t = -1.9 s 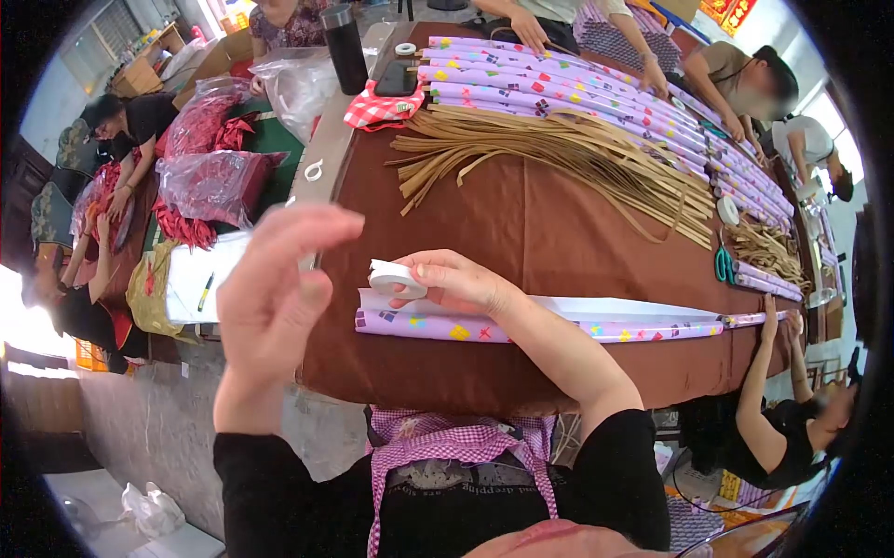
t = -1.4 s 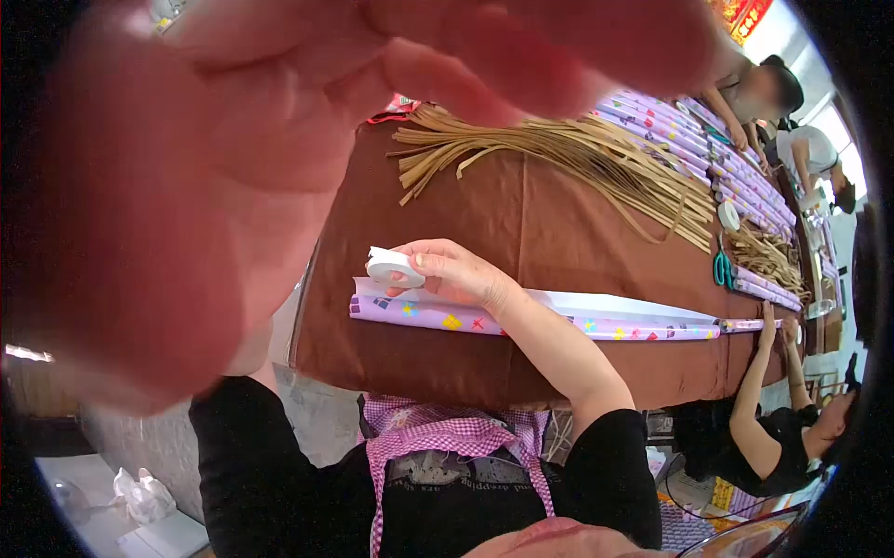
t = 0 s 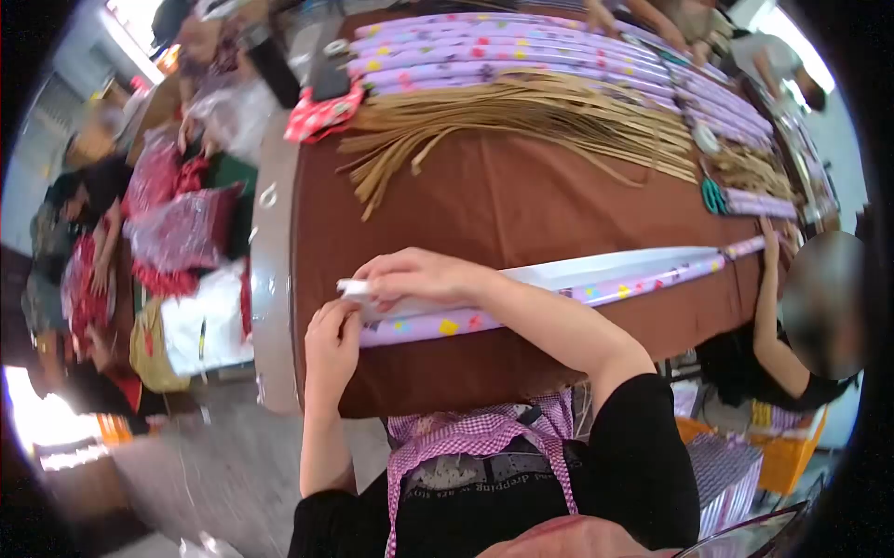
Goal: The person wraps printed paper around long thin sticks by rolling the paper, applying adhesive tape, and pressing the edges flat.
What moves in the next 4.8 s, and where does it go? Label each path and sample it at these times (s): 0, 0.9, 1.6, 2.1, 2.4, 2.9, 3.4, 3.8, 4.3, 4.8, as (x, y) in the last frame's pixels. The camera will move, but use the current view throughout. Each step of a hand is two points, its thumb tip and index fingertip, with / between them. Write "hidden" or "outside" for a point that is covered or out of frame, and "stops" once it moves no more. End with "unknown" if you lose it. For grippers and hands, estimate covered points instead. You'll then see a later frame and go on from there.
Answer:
white tape roll: (363, 293) (381, 294) (369, 309) (383, 305) (401, 298) (401, 291) (397, 288) (393, 290) stops
purple printed paper roll: (538, 304) (479, 316) (465, 321) (470, 323) (471, 322) (471, 318) stops
left hand: (353, 315)/(355, 306) (352, 319)/(351, 310) (346, 305)/(349, 303) (340, 303)/(343, 304) (335, 305)/(337, 303) (340, 297)/(335, 295) stops
right hand: (369, 285)/(357, 290) (386, 271)/(376, 282) (377, 311)/(378, 310) (389, 308)/(366, 292) (396, 309)/(380, 302) (398, 292)/(383, 290) (394, 287)/(380, 285) stops

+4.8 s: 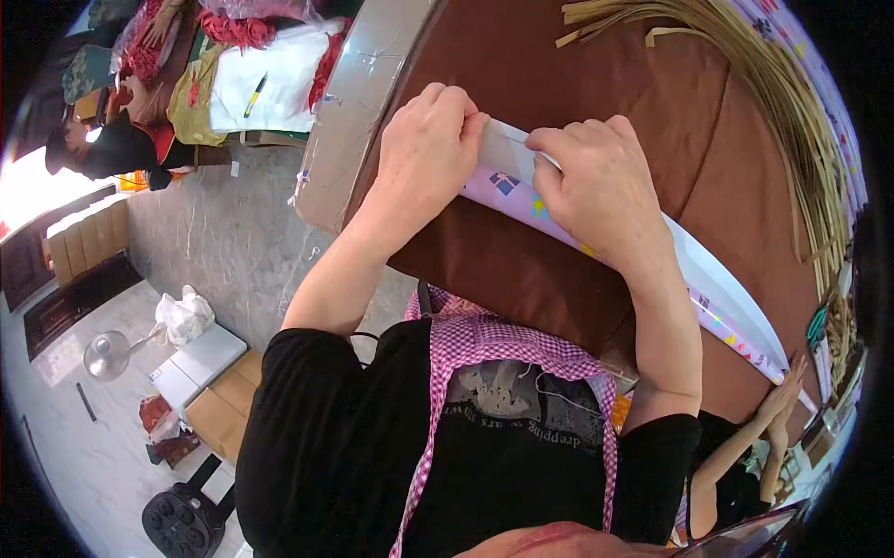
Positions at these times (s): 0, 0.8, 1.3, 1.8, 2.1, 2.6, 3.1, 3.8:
white tape roll: (548, 162) (537, 159) (534, 155) (535, 153) (542, 153) (555, 155) (648, 205) (681, 250)
purple printed paper roll: (617, 252) (620, 249) (619, 250) (623, 253) (622, 254) (621, 263) (632, 267) (649, 272)
left hand: (477, 117)/(463, 113) (478, 116)/(462, 109) (470, 108)/(458, 106) (457, 101)/(454, 95) (507, 175)/(517, 153) (511, 178)/(507, 154) (509, 181)/(507, 151) (502, 180)/(513, 148)
right hand: (554, 159)/(543, 148) (549, 158)/(542, 150) (549, 156)/(546, 152) (548, 155)/(546, 150) (547, 158)/(547, 152) (559, 159)/(549, 135) (634, 208)/(624, 167) (674, 245)/(668, 228)

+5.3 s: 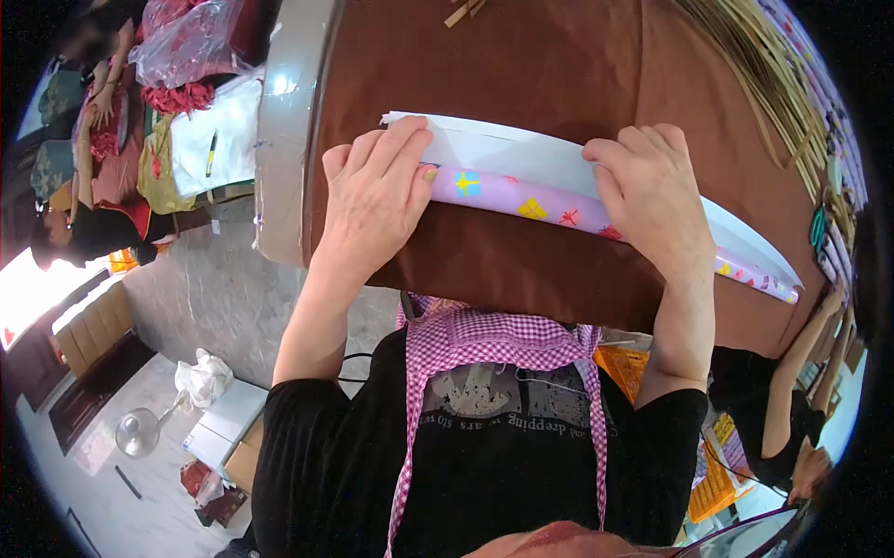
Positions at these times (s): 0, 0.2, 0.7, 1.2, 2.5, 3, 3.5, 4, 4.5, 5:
purple printed paper roll: (587, 209) (586, 209) (589, 211) (590, 211) (596, 212) (639, 227) (627, 224) stops
left hand: (427, 169)/(423, 138) (425, 169)/(423, 137) (462, 179)/(448, 143) (478, 184)/(475, 136) (541, 205)/(535, 153) (568, 214)/(570, 161) (565, 210)/(567, 165) (566, 213)/(574, 161) stops
right hand: (611, 165)/(599, 155) (609, 164)/(598, 157) (611, 164)/(601, 159) (612, 165)/(604, 160) (612, 164)/(603, 158) (616, 172)/(610, 167) (696, 202)/(686, 179) (710, 225)/(701, 206) (711, 220)/(697, 199) (712, 223)/(693, 196)

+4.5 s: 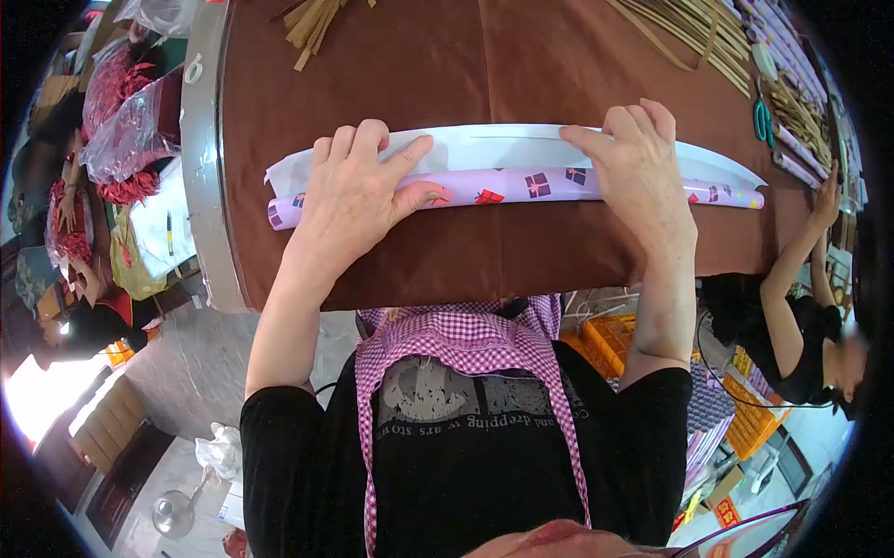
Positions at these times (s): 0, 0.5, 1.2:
left hand: (434, 198)/(423, 145) (434, 199)/(422, 145) (456, 187)/(447, 143)

